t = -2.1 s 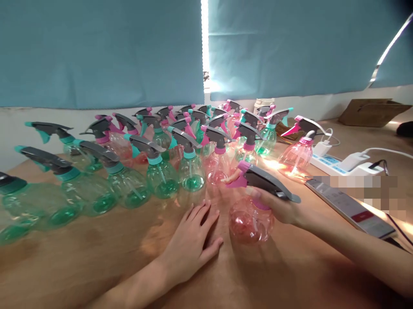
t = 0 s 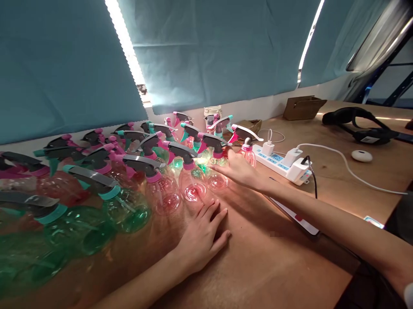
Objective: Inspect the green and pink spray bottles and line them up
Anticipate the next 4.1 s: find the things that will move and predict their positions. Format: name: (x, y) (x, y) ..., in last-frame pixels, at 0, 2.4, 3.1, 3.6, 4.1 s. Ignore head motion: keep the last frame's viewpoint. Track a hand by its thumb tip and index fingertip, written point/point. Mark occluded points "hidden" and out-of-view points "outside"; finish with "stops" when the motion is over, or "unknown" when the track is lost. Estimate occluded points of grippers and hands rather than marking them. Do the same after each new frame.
pink spray bottle: (218, 168) (204, 179) stops
pink spray bottle: (247, 149) outside (154, 276) (151, 276) (148, 277)
right hand: (209, 166)/(219, 158) outside (118, 262)/(139, 258) unknown

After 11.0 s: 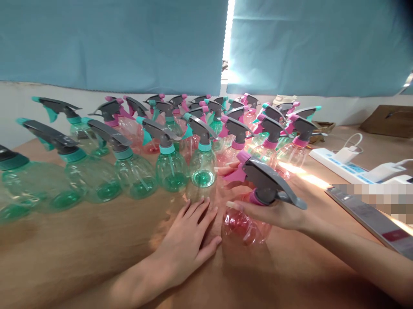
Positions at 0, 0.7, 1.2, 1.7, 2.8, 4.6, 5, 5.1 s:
right hand: (228, 202)/(222, 192) (243, 197)/(229, 187) (239, 193)/(248, 195) (246, 197)/(238, 197) (242, 196)/(222, 180) (237, 193)/(238, 201) (225, 197)/(239, 201) (227, 203)/(242, 204)

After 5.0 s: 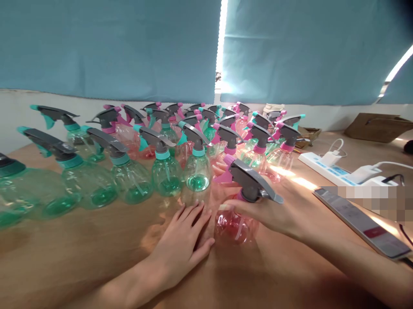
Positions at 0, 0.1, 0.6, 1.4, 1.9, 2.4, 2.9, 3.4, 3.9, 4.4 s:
pink spray bottle: (240, 211) (240, 210) (247, 207) (324, 181) (314, 154) (308, 155) (310, 155) (306, 159) (306, 159) hidden
left hand: (209, 239)/(211, 214) (209, 238)/(212, 214) (213, 232)/(213, 211) (261, 219)/(260, 203) (273, 214)/(272, 199) (275, 210)/(276, 196) (275, 211)/(274, 196) (245, 229)/(251, 210) (183, 265)/(195, 241) (51, 302)/(75, 270)
right hand: (217, 199)/(229, 203) (218, 205)/(232, 205) (244, 210)/(242, 193) (329, 169)/(319, 169) (312, 142)/(311, 145) (302, 144)/(312, 151) (308, 149)/(315, 146) (259, 232)/(252, 205) (192, 249)/(191, 218) (93, 290)/(102, 252)

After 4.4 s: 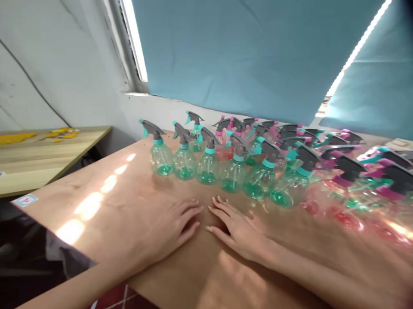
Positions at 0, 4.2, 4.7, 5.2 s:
right hand: (210, 229)/(209, 208) (323, 226)/(310, 215) (326, 228)/(312, 222) (325, 231)/(312, 224)

